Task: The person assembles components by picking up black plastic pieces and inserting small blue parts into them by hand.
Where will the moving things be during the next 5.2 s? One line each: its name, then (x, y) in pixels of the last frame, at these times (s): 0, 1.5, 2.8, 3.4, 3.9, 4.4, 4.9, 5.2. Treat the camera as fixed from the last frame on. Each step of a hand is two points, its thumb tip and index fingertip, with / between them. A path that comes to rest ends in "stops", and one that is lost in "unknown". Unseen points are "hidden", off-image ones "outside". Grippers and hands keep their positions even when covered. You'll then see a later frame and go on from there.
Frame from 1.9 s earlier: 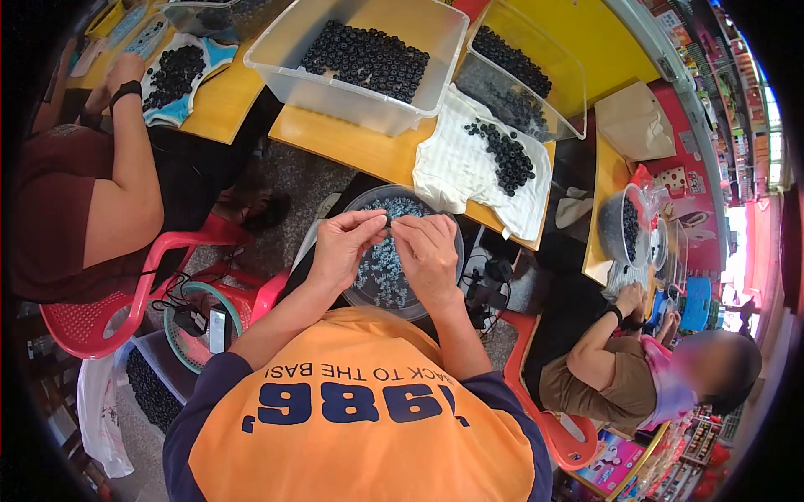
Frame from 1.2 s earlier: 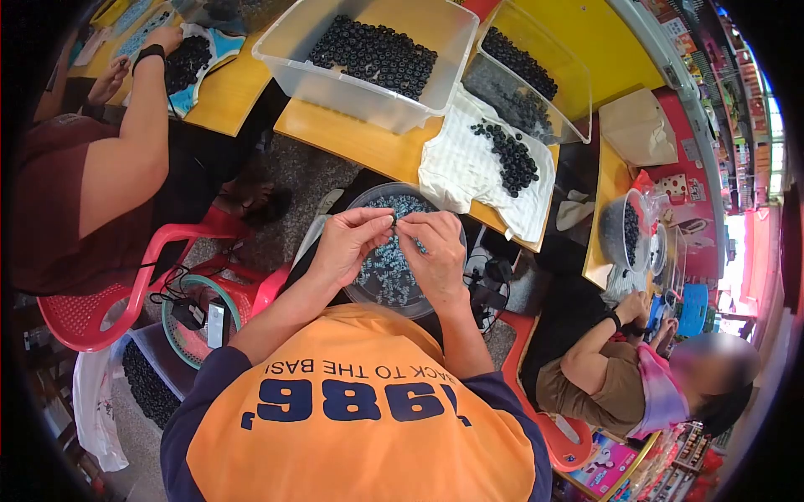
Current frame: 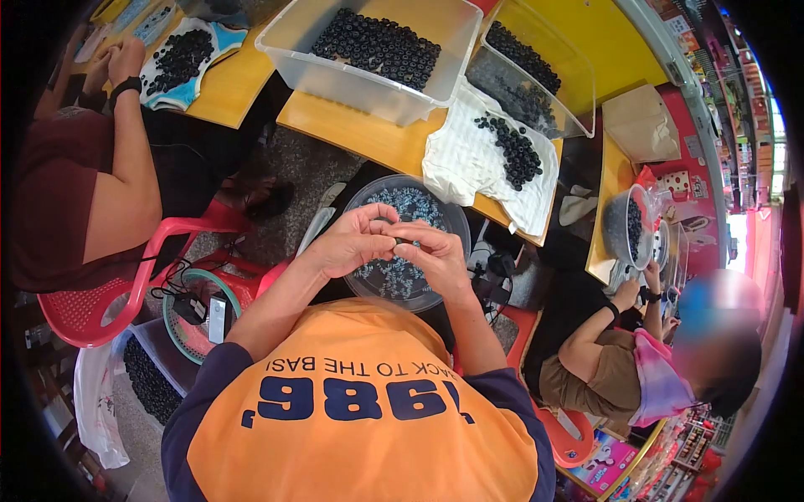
small black plastic piece: hidden (445, 199) (345, 210) (378, 221) (391, 224) (400, 220) (397, 219) (413, 187)
left hand: (390, 238)/(396, 220) (429, 197)/(435, 190) (334, 211)/(339, 198) (369, 227)/(374, 217) (376, 230)/(383, 222) (389, 216)/(399, 210) (385, 215)/(395, 209) (400, 183)/(409, 176)
right hand: (397, 251)/(391, 233) (444, 210)/(449, 191) (377, 224)/(377, 217) (389, 236)/(392, 214) (393, 234)/(394, 214) (486, 145)/(486, 142) (476, 119)/(480, 117) (466, 162)/(469, 153)

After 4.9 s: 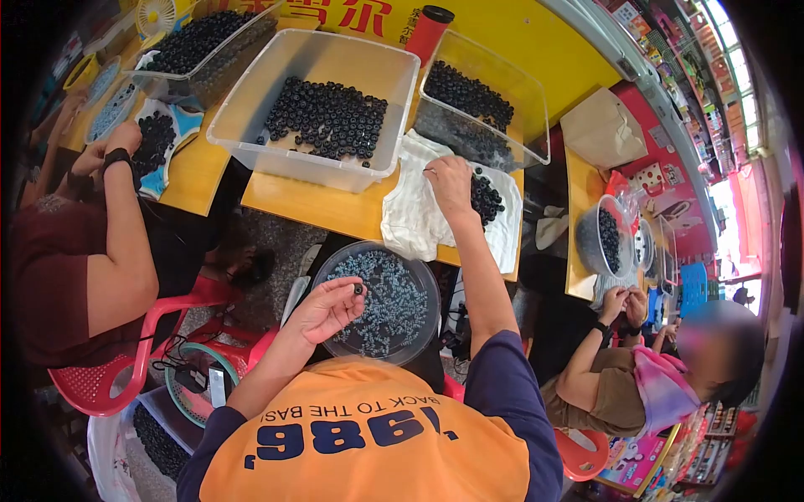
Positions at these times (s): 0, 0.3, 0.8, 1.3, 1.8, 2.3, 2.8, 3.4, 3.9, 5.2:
small black plastic piece: (359, 289) (367, 259) (382, 262) (388, 268) (388, 296) (383, 206) hidden hidden hidden hidden
small black plastic cap: hidden (417, 218) (389, 265) (393, 269) (391, 297) (385, 207) hidden hidden hidden hidden
small black plastic piece: hidden hidden hidden hidden hidden hidden (481, 231) (376, 282) (320, 277) (357, 301)
left hand: (348, 287)/(357, 279) (354, 258)/(362, 248) (367, 262)/(373, 252) (374, 268)/(379, 260) (380, 291)/(381, 266) (373, 207)/(377, 191) (388, 231)/(393, 218) (366, 283)/(371, 272) (309, 279)/(314, 269) (348, 304)/(354, 293)
right hand: (427, 172)/(431, 169) (415, 225)/(416, 216) (394, 276)/(397, 262) (392, 283)/(397, 272) (388, 309)/(383, 288) (442, 263)/(442, 248) (479, 237)/(488, 229) (395, 294)/(395, 277) (382, 338)/(377, 331) (384, 318)/(386, 309)

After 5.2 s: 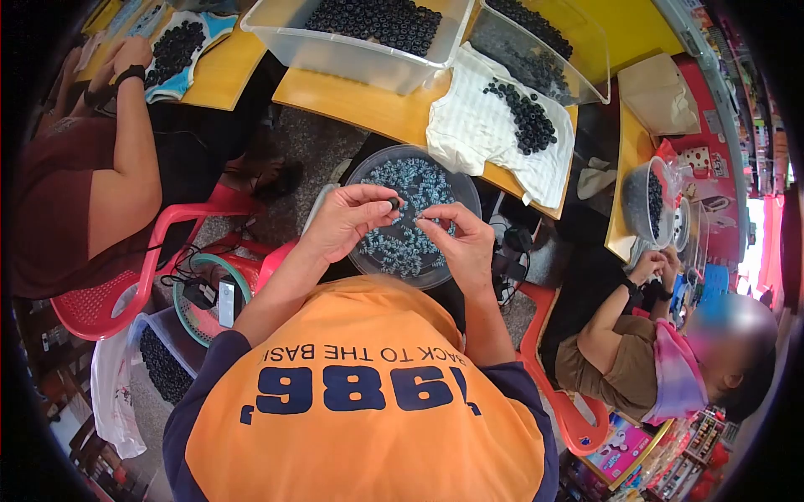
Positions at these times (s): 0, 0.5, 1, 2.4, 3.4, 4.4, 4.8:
small black plastic piece: (393, 202) (408, 216) (405, 209) (424, 172) (428, 178) (421, 182) (428, 195)
small black plastic cap: hidden hidden hidden (436, 177) (432, 179) (424, 183) (431, 196)
left hand: (382, 205)/(391, 194) (395, 215)/(406, 208) (397, 205)/(408, 202) (410, 169)/(419, 164) (416, 176)/(420, 169) (411, 181)/(417, 172) (416, 190)/(426, 174)
right hand: (422, 225)/(425, 215) (410, 229)/(422, 217) (498, 161)/(496, 154) (442, 189)/(443, 173) (441, 191)/(443, 182) (434, 195)/(436, 184) (428, 207)/(428, 183)

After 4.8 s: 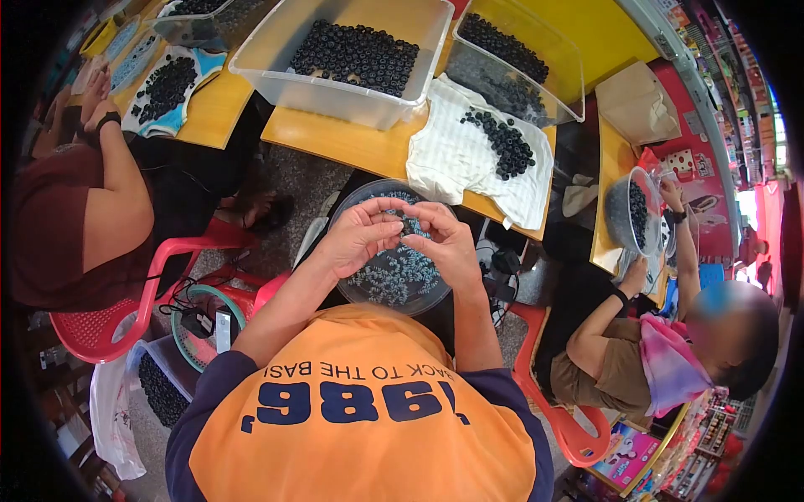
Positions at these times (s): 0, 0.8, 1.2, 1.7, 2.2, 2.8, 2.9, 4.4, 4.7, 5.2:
small black plastic piece: (407, 227) (403, 219) (408, 240) (425, 229) hidden hidden hidden hidden hidden hidden
small black plastic cap: (410, 228) (405, 220) (410, 241) (427, 229) hidden hidden hidden hidden hidden hidden
small black plastic piece: hidden hidden hidden hidden (514, 181) (443, 210) (434, 215) (393, 228) stops
left hand: (395, 224)/(404, 207) (392, 222)/(395, 212) (400, 238)/(402, 215) (418, 224)/(425, 204) (420, 60)/(421, 24) (435, 215)/(440, 202) (426, 217)/(431, 204) (381, 228)/(390, 218) (385, 225)/(394, 215) (386, 223)/(392, 216)
right hand: (407, 238)/(407, 216) (409, 231)/(410, 223) (411, 253)/(408, 228) (428, 241)/(427, 217) (511, 188)/(518, 184) (444, 225)/(451, 207) (434, 229)/(440, 210) (402, 228)/(402, 219) (407, 228)/(410, 217) (406, 239)/(406, 222)

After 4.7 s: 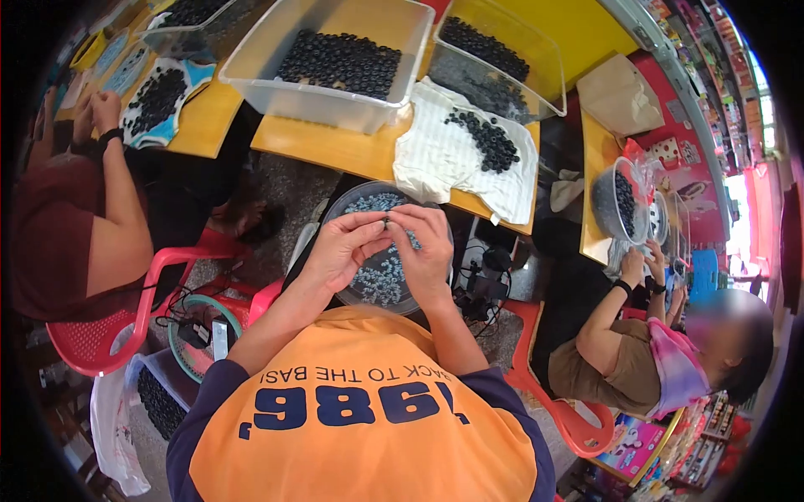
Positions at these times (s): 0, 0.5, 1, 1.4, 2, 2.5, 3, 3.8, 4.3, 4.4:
small black plastic piece: (386, 222) (387, 223) (394, 224) (402, 213) (403, 215) (405, 221) (403, 239) hidden hidden hidden
small black plastic cap: hidden hidden (500, 170) (481, 194) (416, 218) (409, 223) (406, 239) hidden hidden hidden
small black plastic piece: hidden hidden hidden hidden hidden hidden hidden (490, 169) (431, 213) (417, 221)
left hand: (375, 224)/(383, 214) (375, 223)/(382, 215) (383, 225)/(388, 216) (392, 215)/(400, 206) (392, 217)/(399, 206) (391, 219)/(401, 210) (399, 240)/(405, 216) (415, 135)/(421, 124) (424, 220)/(430, 209) (409, 226)/(416, 219)
right hand: (396, 225)/(398, 214) (396, 237)/(395, 219) (501, 175)/(507, 173) (482, 200)/(481, 188) (422, 223)/(423, 211) (408, 235)/(413, 219) (403, 249)/(403, 231) (490, 182)/(490, 170) (430, 222)/(432, 211) (425, 227)/(421, 218)

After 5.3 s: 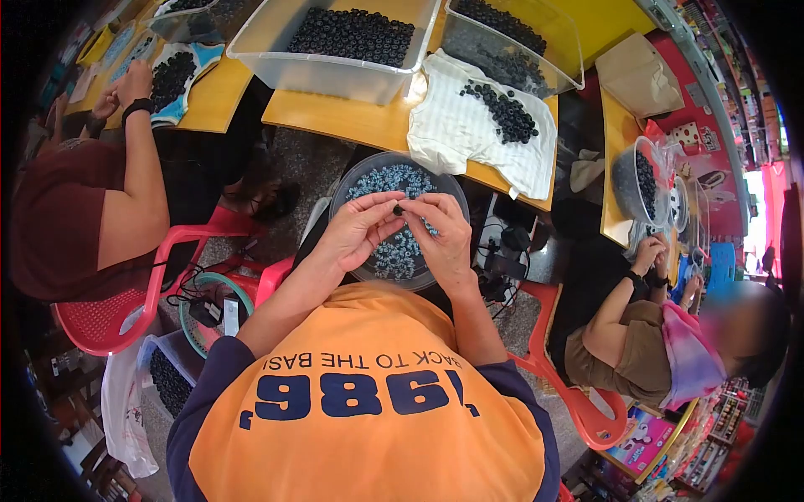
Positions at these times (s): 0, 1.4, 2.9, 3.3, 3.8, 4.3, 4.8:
small black plastic piece: (398, 210) (358, 183) (382, 198) (391, 204) (389, 198) (394, 174) (395, 183)
small black plastic cap: hidden hidden hidden (506, 137) (487, 123) (422, 171) (401, 181)
left hand: (388, 201)/(399, 195) (346, 185)/(353, 177) (374, 201)/(381, 194) (378, 203)/(385, 196) (377, 197)/(384, 190) (382, 176)/(389, 167) (383, 189)/(387, 178)
right hand: (410, 216)/(409, 202) (397, 239)/(396, 233) (392, 217)/(388, 198) (510, 142)/(512, 138) (488, 131)/(489, 126) (431, 170)/(425, 163) (404, 190)/(405, 182)

